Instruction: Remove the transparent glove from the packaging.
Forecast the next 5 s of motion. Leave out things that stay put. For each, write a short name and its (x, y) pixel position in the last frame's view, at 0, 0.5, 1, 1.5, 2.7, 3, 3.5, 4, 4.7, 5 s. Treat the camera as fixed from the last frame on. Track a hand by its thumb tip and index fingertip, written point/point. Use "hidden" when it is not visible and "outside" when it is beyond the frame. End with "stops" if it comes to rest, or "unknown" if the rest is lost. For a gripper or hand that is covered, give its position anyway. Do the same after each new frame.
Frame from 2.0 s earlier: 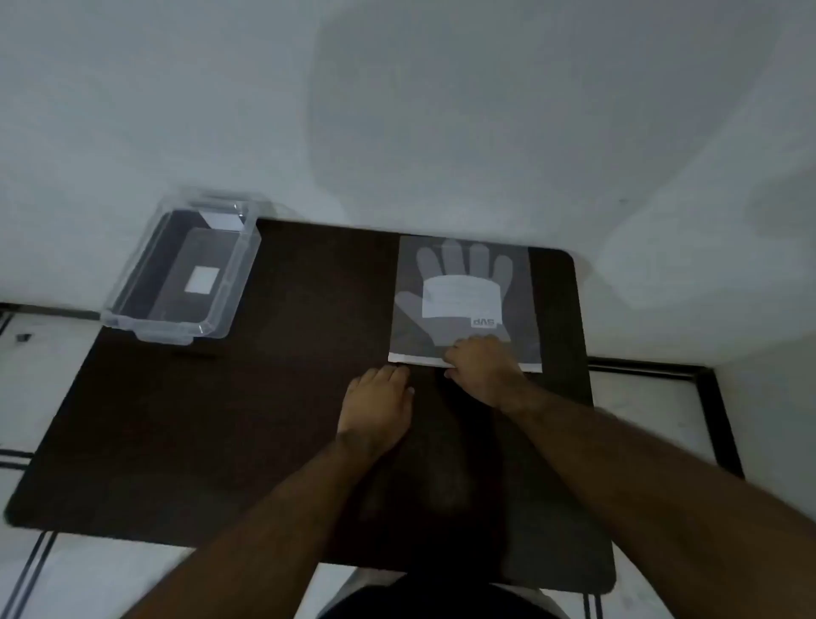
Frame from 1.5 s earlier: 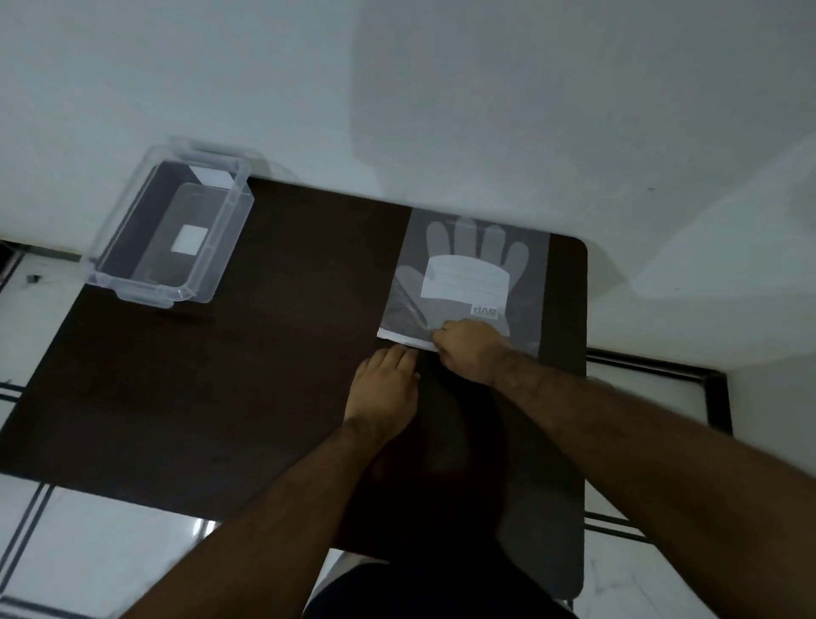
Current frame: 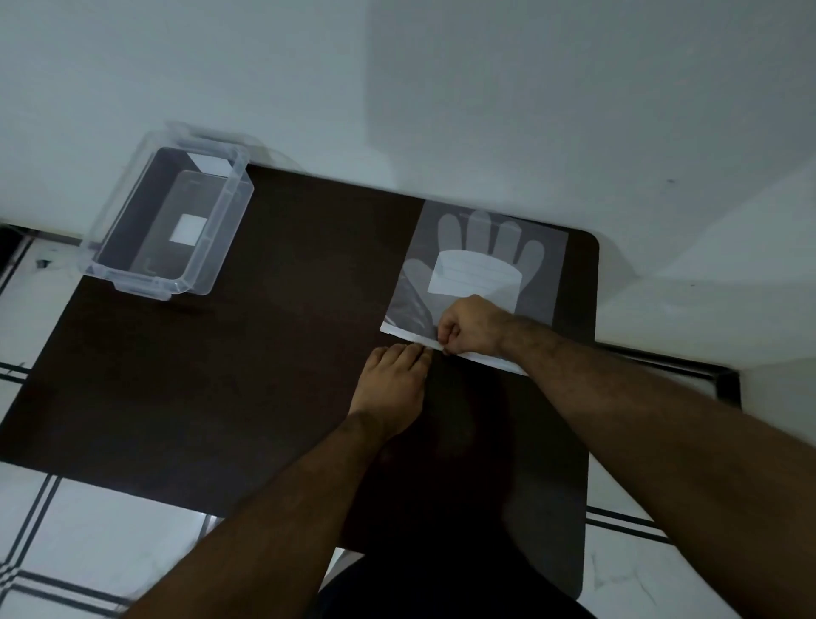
translucent zip bag with white label: (474, 283) (476, 282) (479, 274) (482, 273) (480, 295) (478, 287) (474, 301) stops
transparent plastic glove: (472, 272) (472, 272) (472, 272) (473, 264) (455, 324) (450, 374) (425, 432) (419, 443) stops
left hand: (423, 375)/(429, 347) (432, 371)/(438, 342) (433, 333)/(441, 310) (441, 328)/(436, 331) (435, 385)/(436, 377) (422, 448)/(423, 444) (399, 520)/(401, 512) (384, 539)/(385, 535) (332, 555)/(344, 522) (341, 537)/(344, 531)
right hand: (448, 351)/(443, 344) (444, 337)/(446, 337) (461, 291)/(459, 292) (461, 291)/(458, 293) (456, 292)/(458, 266) (455, 298)/(456, 262) (442, 376)/(444, 352) (433, 537)/(433, 509) (399, 551)/(412, 525) (381, 543)/(394, 529)

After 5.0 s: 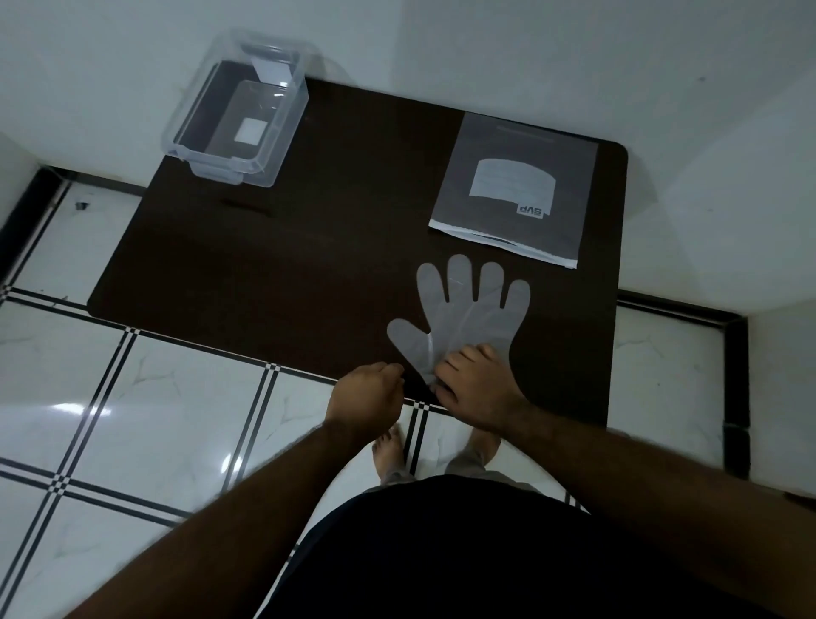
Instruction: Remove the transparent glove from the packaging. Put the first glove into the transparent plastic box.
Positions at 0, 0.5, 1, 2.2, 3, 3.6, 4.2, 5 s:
transparent plastic glove: (463, 322) (462, 319) (468, 318) (486, 304) (550, 222) (615, 173) (442, 122) (182, 16)
left hand: (399, 377)/(400, 378) (419, 378)/(424, 372) (443, 364)/(447, 364) (476, 369)/(493, 339) (500, 337)/(494, 328) (559, 134)/(563, 116) (382, 88)/(380, 93) outside
right hand: (433, 385)/(443, 379) (445, 366)/(442, 367) (453, 360)/(451, 366) (518, 309)/(511, 313) (586, 193)/(580, 198) (587, 81)/(581, 78) (453, 83)/(456, 66) outside

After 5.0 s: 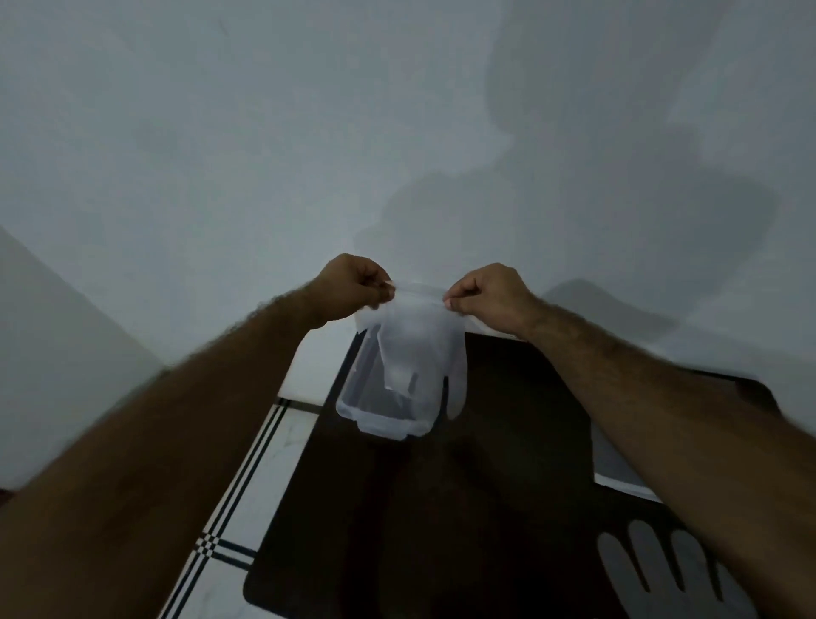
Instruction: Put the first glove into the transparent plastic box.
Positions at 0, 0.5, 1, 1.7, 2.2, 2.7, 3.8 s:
transparent plastic glove: (418, 345) (384, 286) (401, 323) (403, 363) (397, 375) stops
left hand: (386, 298)/(382, 295) (351, 249)/(355, 245) (362, 358)/(369, 352) (370, 386)/(376, 381) (368, 406)/(369, 405) (366, 398)/(373, 396) (478, 510)/(496, 498)
right hand: (450, 307)/(450, 301) (416, 263)/(417, 253) (416, 356)/(413, 351) (413, 408)/(412, 398) (401, 412)/(411, 406) (408, 408)/(415, 388) (521, 526)/(522, 521)

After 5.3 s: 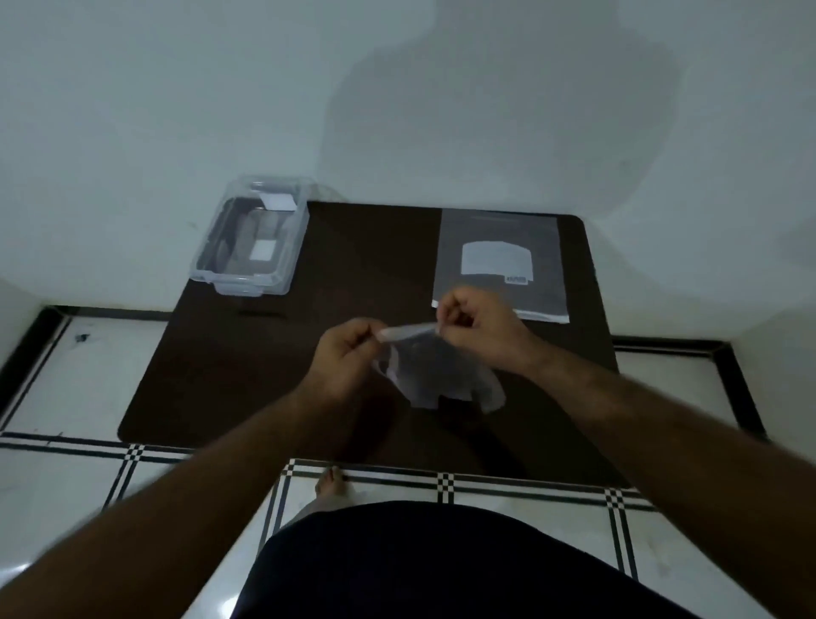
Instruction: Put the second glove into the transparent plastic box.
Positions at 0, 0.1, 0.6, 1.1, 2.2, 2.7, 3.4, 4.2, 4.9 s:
transparent plastic glove: (440, 368) (413, 341) (275, 221) (215, 132) (263, 233) (268, 245) (266, 245) (267, 247) (271, 252)
left hand: (379, 343)/(391, 348) (349, 300)/(362, 305) (201, 160)/(213, 176) (127, 62)/(144, 76) (227, 242)/(234, 247) (237, 259)/(240, 263) (236, 251)/(238, 251) (226, 267)/(231, 267) (237, 233)/(246, 226)
right hand: (444, 334)/(440, 324) (414, 291)/(408, 279) (261, 177)/(265, 171) (194, 83)/(199, 83) (269, 243)/(275, 246) (275, 262)/(279, 267) (249, 255)/(266, 253) (269, 273)/(269, 258) (272, 247)/(278, 234)

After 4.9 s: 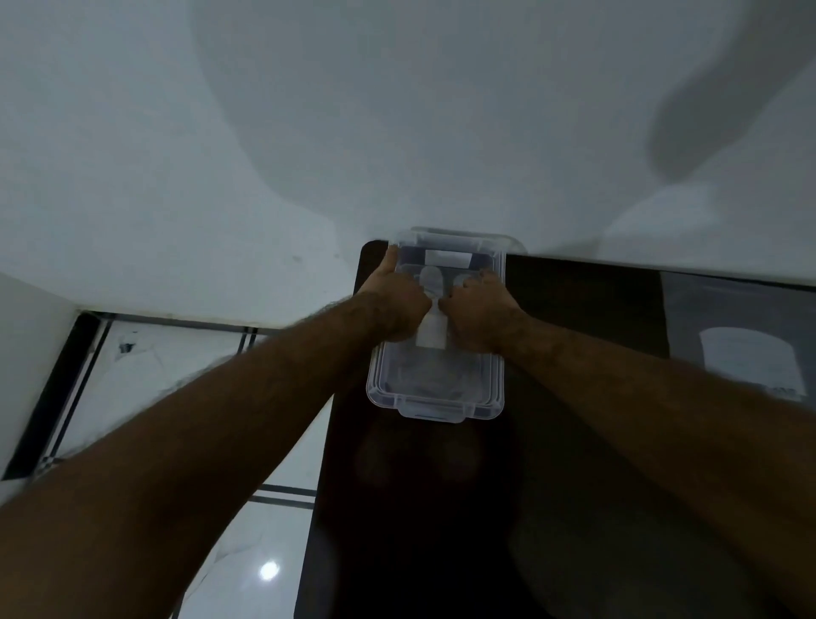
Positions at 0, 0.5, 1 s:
left hand: (408, 318)/(412, 302) (416, 314)/(414, 303) (412, 356)/(418, 345)

